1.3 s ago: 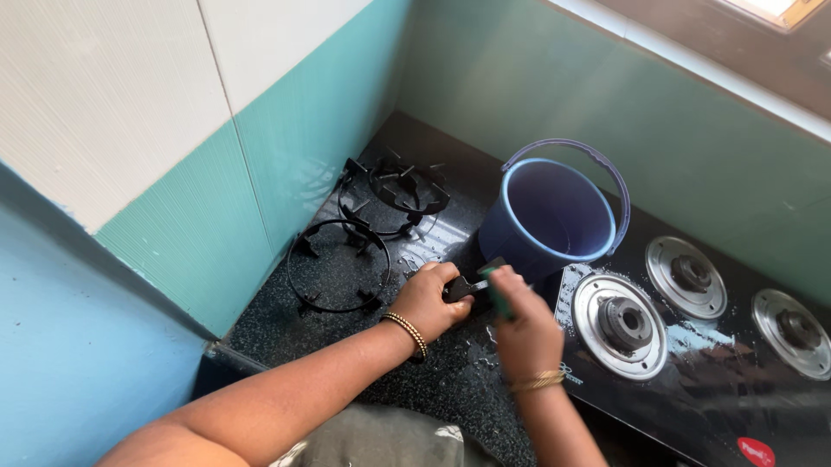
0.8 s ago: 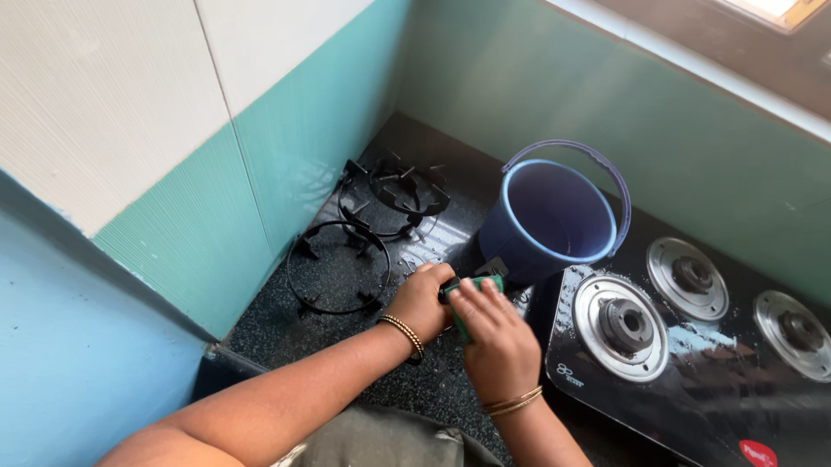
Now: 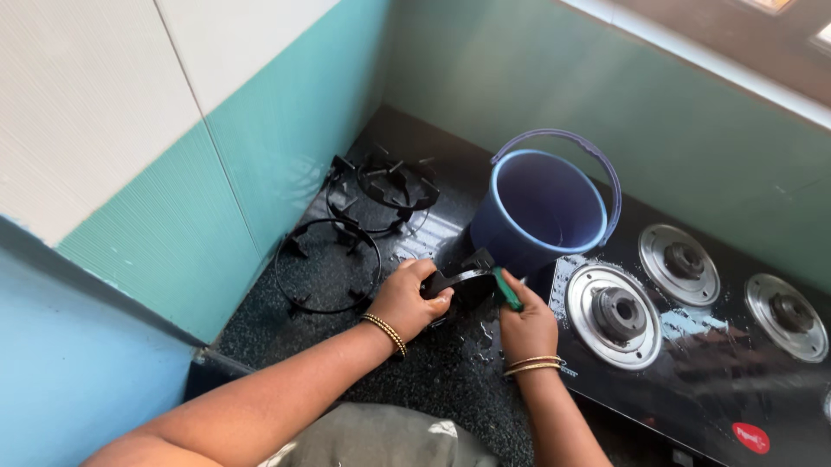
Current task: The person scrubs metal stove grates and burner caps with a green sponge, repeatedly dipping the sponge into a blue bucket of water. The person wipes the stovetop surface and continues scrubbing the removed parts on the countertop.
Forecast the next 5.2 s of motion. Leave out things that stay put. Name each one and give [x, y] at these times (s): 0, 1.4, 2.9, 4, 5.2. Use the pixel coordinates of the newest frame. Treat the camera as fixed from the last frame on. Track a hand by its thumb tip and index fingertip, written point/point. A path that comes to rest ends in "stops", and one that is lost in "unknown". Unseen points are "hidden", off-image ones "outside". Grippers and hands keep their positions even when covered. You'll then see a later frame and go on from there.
green scrub sponge: [508, 291] [477, 286] [494, 293] [517, 294] [465, 297]
black metal stove grate: [464, 282] [458, 289] [467, 293] [469, 296] [452, 300]
left hand: [448, 296]/[430, 285] [451, 305]/[450, 271] [459, 309]/[442, 294] [462, 335]/[443, 265] [449, 327]/[438, 307]
right hand: [503, 315]/[499, 281] [478, 284]/[475, 270] [498, 308]/[490, 270] [506, 287]/[515, 276] [476, 323]/[455, 298]

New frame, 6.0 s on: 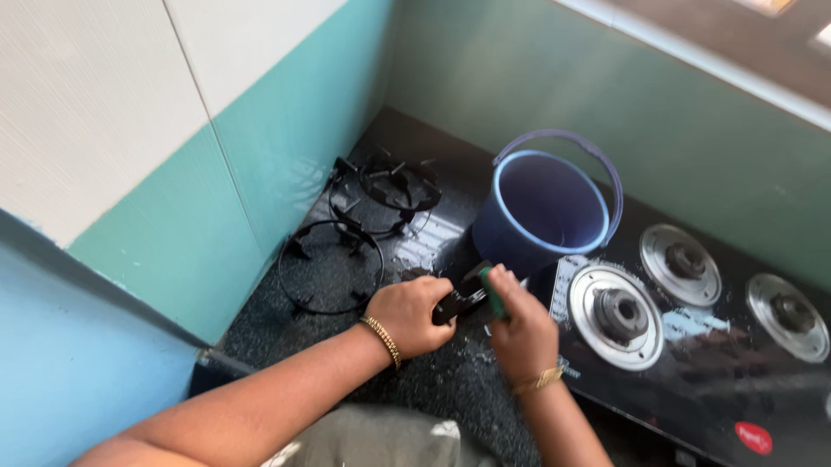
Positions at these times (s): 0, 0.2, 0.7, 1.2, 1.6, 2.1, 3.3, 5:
green scrub sponge: [493, 293] [468, 294] [502, 290] [470, 304] [515, 300] [519, 295] [494, 297] outside
black metal stove grate: [465, 298] [457, 295] [470, 293] [459, 293] [470, 289] [482, 294] [462, 296] [429, 276]
left hand: [453, 322]/[443, 305] [450, 323]/[440, 304] [457, 313]/[449, 296] [462, 314]/[447, 295] [446, 309]/[435, 298] [475, 321]/[473, 256] [443, 309]/[434, 287] [424, 291]/[409, 270]
right hand: [493, 310]/[483, 278] [479, 320]/[455, 296] [502, 312]/[494, 274] [486, 299]/[472, 281] [507, 308]/[513, 283] [518, 294]/[522, 273] [498, 320]/[496, 276] outside

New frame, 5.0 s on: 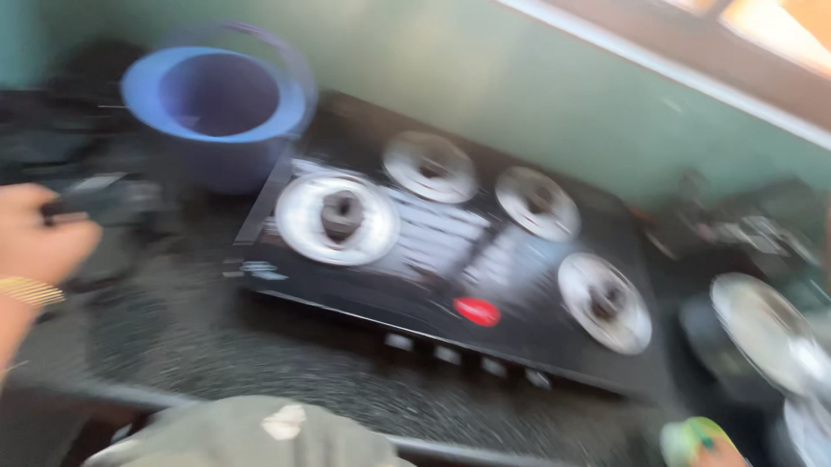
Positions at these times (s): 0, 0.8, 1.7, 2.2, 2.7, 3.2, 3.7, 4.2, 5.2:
green scrub sponge: [688, 441] [297, 216] [166, 214] [142, 223] [162, 205] [179, 209] [245, 198] [161, 211] [172, 202]
black metal stove grate: [104, 214] [153, 210] [156, 209] [147, 217] [163, 213] [165, 208] [158, 199] [155, 207] [150, 212]
left hand: [92, 229]/[70, 209] [144, 234]/[134, 220] [152, 230]/[142, 221] [157, 226]/[140, 220] [156, 231]/[144, 220] [155, 227]/[143, 219] [144, 230]/[124, 224] [149, 223]/[154, 183] [139, 227]/[145, 201]
right hand: [675, 406]/[687, 396] [303, 215]/[302, 195] [177, 226]/[146, 191] [172, 213]/[137, 186] [169, 207]/[141, 175] [189, 211]/[162, 174] [230, 205]/[241, 187] [170, 204]/[147, 179] [196, 230]/[163, 180]

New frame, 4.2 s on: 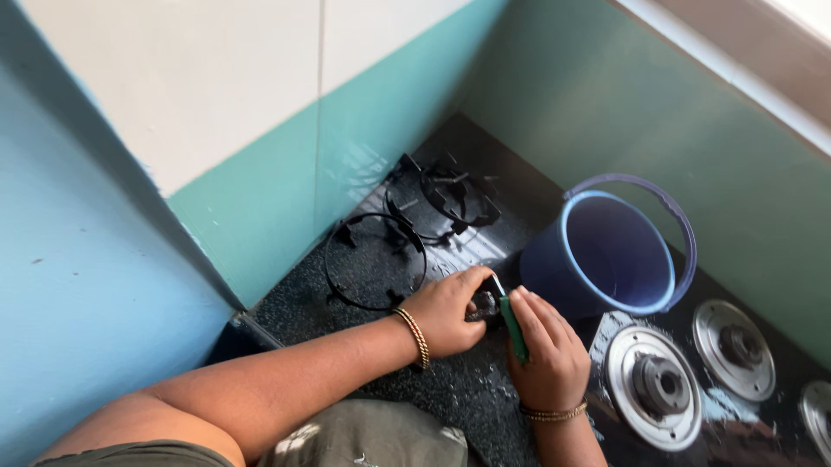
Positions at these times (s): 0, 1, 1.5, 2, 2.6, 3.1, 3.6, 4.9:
green scrub sponge: [513, 328] [499, 303] [504, 326] [488, 324] [487, 326] [512, 329] [494, 331] [503, 327]
black metal stove grate: [487, 305] [480, 307] [481, 308] [472, 307] [471, 310] [485, 310] [476, 309] [488, 318]
left hand: [481, 321]/[489, 277] [471, 320]/[474, 290] [469, 320]/[469, 289] [472, 322]/[470, 293] [471, 323]/[470, 297] [471, 324]/[471, 292] [471, 325]/[469, 293] [483, 317]/[468, 315]
right hand: [515, 319]/[515, 296] [509, 337]/[502, 281] [504, 339]/[507, 290] [501, 331]/[498, 287] [502, 336]/[500, 292] [505, 347]/[512, 302] [507, 340]/[509, 299] [512, 339]/[513, 300]

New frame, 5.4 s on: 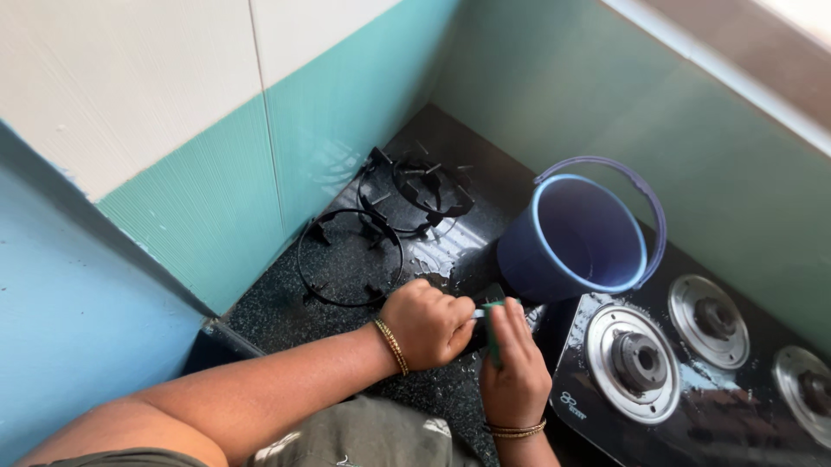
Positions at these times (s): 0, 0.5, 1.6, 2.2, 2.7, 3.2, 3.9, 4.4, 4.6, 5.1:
green scrub sponge: [493, 332] [520, 327] [545, 349] [540, 357] [549, 355] [558, 358] [552, 356] [556, 337] [553, 336] [528, 357]
black metal stove grate: [480, 317] [487, 326] [522, 348] [519, 351] [524, 346] [530, 344] [527, 344] [531, 346] [529, 348] [501, 331]
left hand: [472, 324]/[455, 324] [481, 341]/[481, 286] [514, 353]/[504, 346] [511, 354]/[503, 351] [511, 354]/[503, 349] [510, 354]/[506, 348] [507, 352]/[503, 348] [506, 358]/[502, 350] [515, 377]/[508, 346] [513, 345]/[499, 312]
right hand: [500, 344]/[505, 309] [519, 326]/[519, 304] [551, 366]/[546, 332] [558, 371]/[550, 345] [556, 366]/[552, 341] [560, 367]/[557, 340] [558, 366]/[554, 343] [544, 344]/[553, 322] [546, 342]/[550, 321] [540, 368]/[533, 343]

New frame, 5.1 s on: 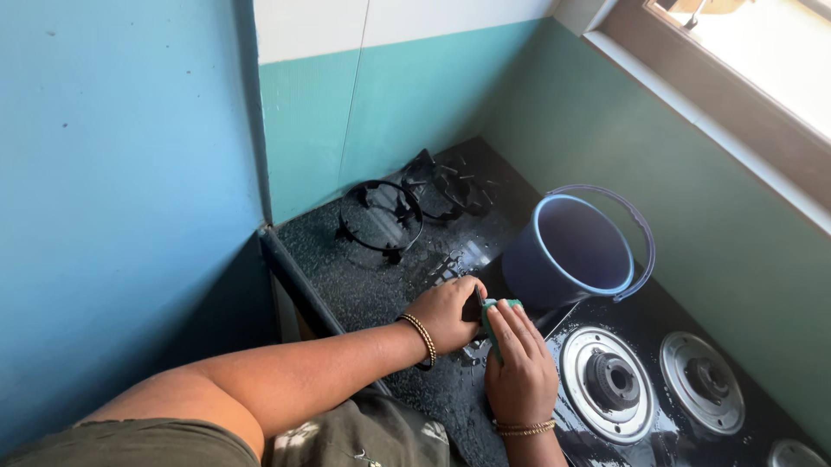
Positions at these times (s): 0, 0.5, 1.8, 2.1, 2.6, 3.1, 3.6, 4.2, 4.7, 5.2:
green scrub sponge: [492, 322] [503, 313] [502, 314] [500, 312] [478, 295] [490, 285] [495, 293] [481, 304] [481, 307] [486, 316]
left hand: [484, 320]/[479, 290] [459, 319]/[460, 289] [455, 317]/[457, 290] [457, 313]/[459, 286] [464, 315]/[461, 288] [468, 315]/[467, 291] [465, 317]/[465, 292] [456, 313]/[458, 291] [447, 315]/[448, 293] [442, 316]/[446, 292]
right hand: [502, 338]/[498, 307] [495, 329]/[501, 289] [492, 332]/[504, 299] [493, 329]/[505, 297] [479, 319]/[472, 282] [478, 318]/[473, 287] [477, 318]/[472, 291] [488, 335]/[485, 295] stops

